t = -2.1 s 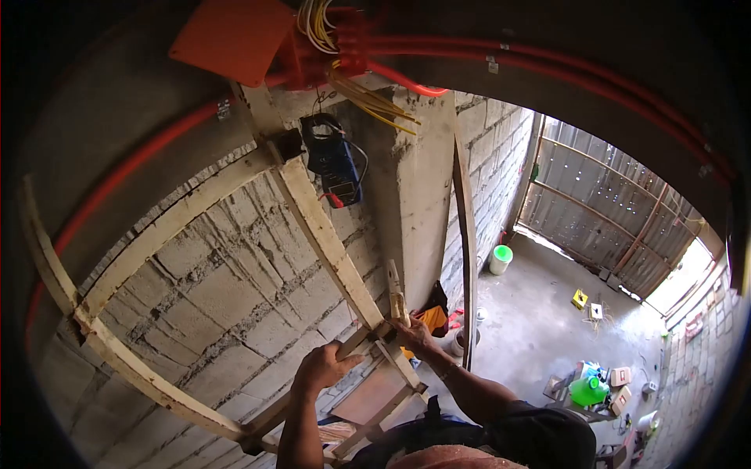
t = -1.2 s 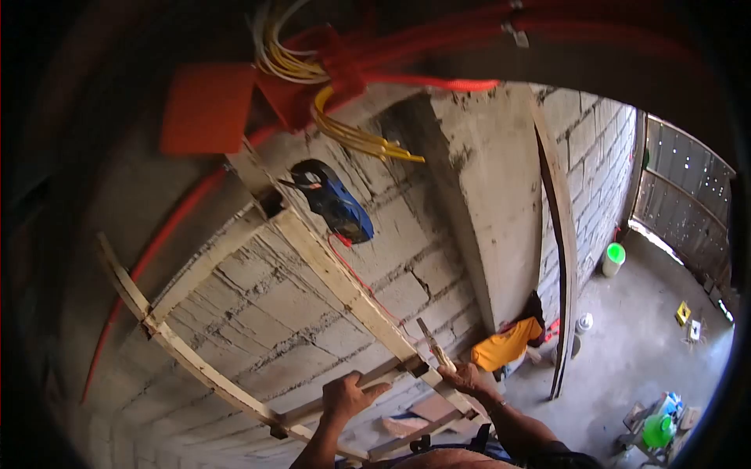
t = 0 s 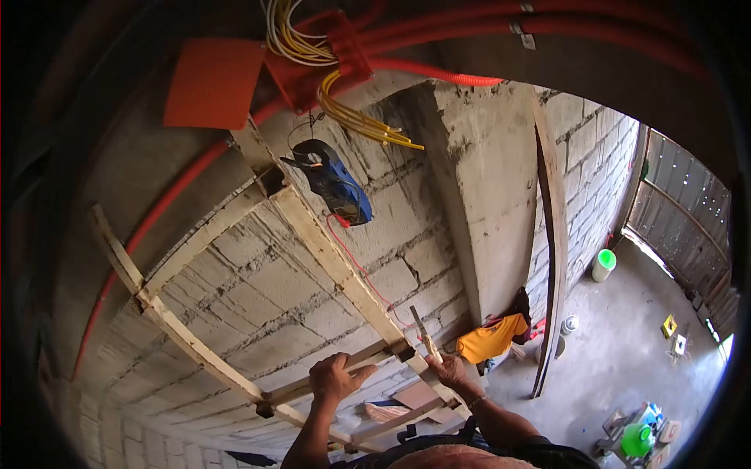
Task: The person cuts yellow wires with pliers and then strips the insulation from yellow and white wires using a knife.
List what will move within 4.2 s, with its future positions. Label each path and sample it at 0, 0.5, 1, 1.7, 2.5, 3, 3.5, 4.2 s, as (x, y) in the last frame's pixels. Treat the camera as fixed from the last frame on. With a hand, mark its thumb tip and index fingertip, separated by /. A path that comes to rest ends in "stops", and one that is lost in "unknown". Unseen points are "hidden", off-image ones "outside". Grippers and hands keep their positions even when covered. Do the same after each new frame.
pliers with pale yellow handles: (427, 339) (427, 339) (439, 338) (428, 336) (411, 342) (377, 324) (347, 318) (334, 329)
left hand: (375, 369)/(347, 367) (375, 370)/(347, 368) (372, 372)/(345, 368) (369, 371)/(345, 368) (367, 369)/(345, 366) (356, 363)/(343, 352) (351, 359)/(337, 348) (345, 350)/(344, 332)
right hand: (427, 358)/(430, 365) (429, 358)/(434, 369) (431, 360)/(440, 370) (410, 367)/(413, 362) (406, 375)/(405, 372) (377, 371)/(379, 366) (356, 357)/(358, 347) (355, 363)/(359, 348)

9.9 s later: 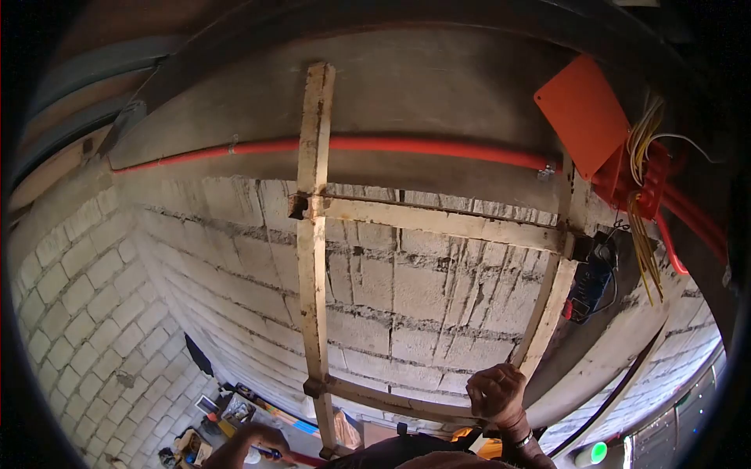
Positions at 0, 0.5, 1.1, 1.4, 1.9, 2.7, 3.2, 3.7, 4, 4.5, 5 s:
knife with blue handle: (272, 454) (307, 398) (408, 390) (420, 388) (412, 379) (471, 365) (472, 366) (468, 363) (467, 363) (469, 367) (532, 397)
orange knife sheath: (307, 460) (341, 358) (377, 338) (372, 331) (360, 337) (434, 404) (217, 29) hidden hidden hidden hidden
left hand: (289, 460)/(284, 461) (319, 390)/(323, 394) (374, 346)/(402, 341) (359, 332)/(394, 330) (335, 309)/(372, 308) (417, 417)/(421, 426) (195, 89)/(192, 62) outside outside outside (485, 213)/(500, 196)
right hand: (469, 386)/(474, 387) (425, 411)/(423, 397) (405, 401)/(409, 397) (411, 399)/(424, 392) (408, 396)/(424, 388) (460, 387)/(470, 384) (462, 388)/(470, 388) (459, 386)/(465, 386) (458, 385)/(465, 385) (460, 387)/(465, 385) (519, 412)/(519, 394)

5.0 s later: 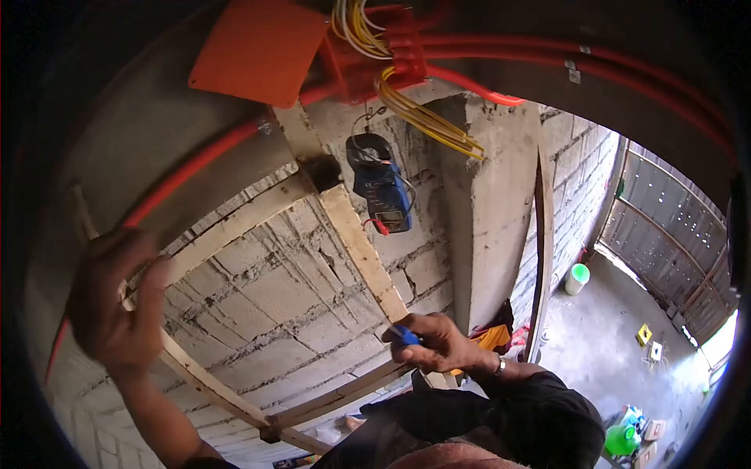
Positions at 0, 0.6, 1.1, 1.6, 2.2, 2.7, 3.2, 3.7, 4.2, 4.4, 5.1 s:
knife with blue handle: (404, 335) (552, 241) (539, 138) (483, 92) (453, 87) (449, 87) (449, 88) (450, 87) (462, 100) (499, 103) (481, 149)
yellow wire: hidden (437, 123) (462, 77) (460, 71) (463, 76) (462, 76) (462, 75) (466, 74) (470, 84) (454, 77) (447, 66)
left hand: (144, 259)/(137, 240) (437, 107)/(437, 97) (456, 83)/(452, 81) (451, 78)/(456, 78) (454, 81)/(452, 92) (454, 81)/(445, 98) (451, 80)/(435, 100) (455, 85)/(451, 95) (464, 100)/(454, 100) (452, 87)/(445, 86) (437, 68)/(439, 71)
right hand: (400, 358)/(389, 341) (558, 263)/(521, 261) (548, 164)/(536, 150) (496, 115)/(490, 96) (464, 110)/(462, 91) (457, 111)/(458, 90) (456, 109)/(459, 90) (456, 109)/(461, 92) (463, 122)/(473, 101) (491, 122)/(494, 110) (492, 137)/(462, 156)

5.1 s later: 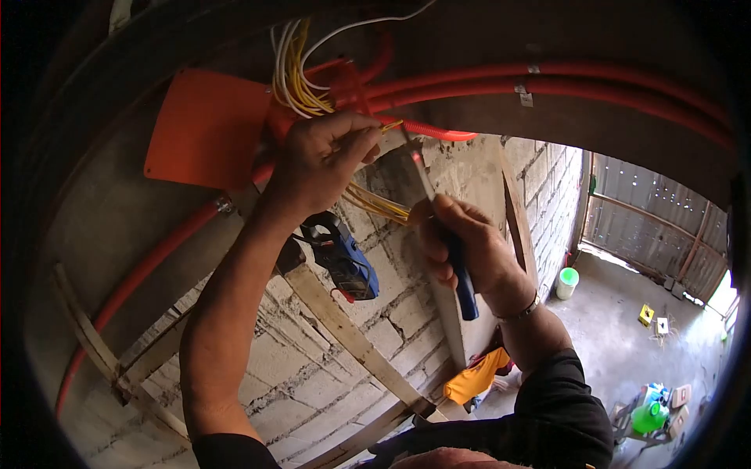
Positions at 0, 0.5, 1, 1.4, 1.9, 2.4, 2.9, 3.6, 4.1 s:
knife with blue handle: (434, 208) (422, 228) (412, 224) (413, 212) (407, 201) (411, 195) (405, 194) (408, 198) (518, 198)
yellow wire: (388, 127) (386, 130) (388, 132) (393, 144) (397, 150) (392, 142) (382, 158) (388, 163) (395, 166)
left hand: (378, 132)/(382, 133) (376, 137)/(379, 137) (376, 140)/(377, 141) (382, 154)/(380, 153) (382, 160)/(379, 156) (377, 156)/(379, 144) (378, 164)/(367, 160) (374, 164)/(365, 160) (384, 172)/(377, 166)
right hand: (444, 193)/(416, 218) (428, 202)/(408, 236) (423, 206)/(399, 240) (421, 192)/(414, 215) (413, 185)/(418, 204) (415, 186)/(427, 212) (418, 177)/(423, 205) (446, 201)/(452, 239) (505, 164)/(489, 165)

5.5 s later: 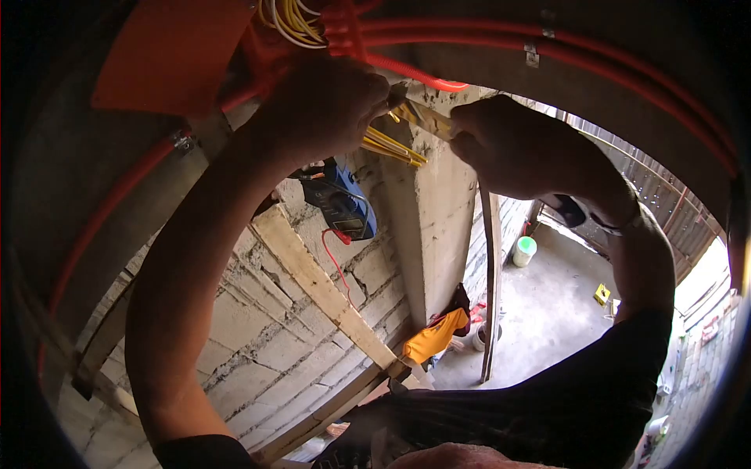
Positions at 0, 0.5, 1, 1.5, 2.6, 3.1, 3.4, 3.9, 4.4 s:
knife with blue handle: (448, 129) (443, 131) (486, 150) (485, 180) (413, 95) (390, 80) (384, 80) (395, 88) (400, 99)
yellow wire: (393, 115) (398, 121) (384, 58) (372, 39) hidden (374, 36) stops
left hand: (380, 108)/(367, 103) (376, 104)/(365, 102) (376, 59)/(386, 53) (355, 36)/(362, 37) (387, 75)/(389, 90) (399, 70)/(376, 107) (393, 75)/(380, 102) (383, 83)/(376, 105) (385, 96)/(366, 119)
right hand: (454, 144)/(472, 146) (463, 171)/(471, 169) (498, 161)/(501, 168) (487, 190)/(480, 204) (429, 123)/(430, 106) (399, 105)/(400, 91) (391, 106)/(396, 93) (396, 110)/(406, 91) (401, 118)/(418, 99)

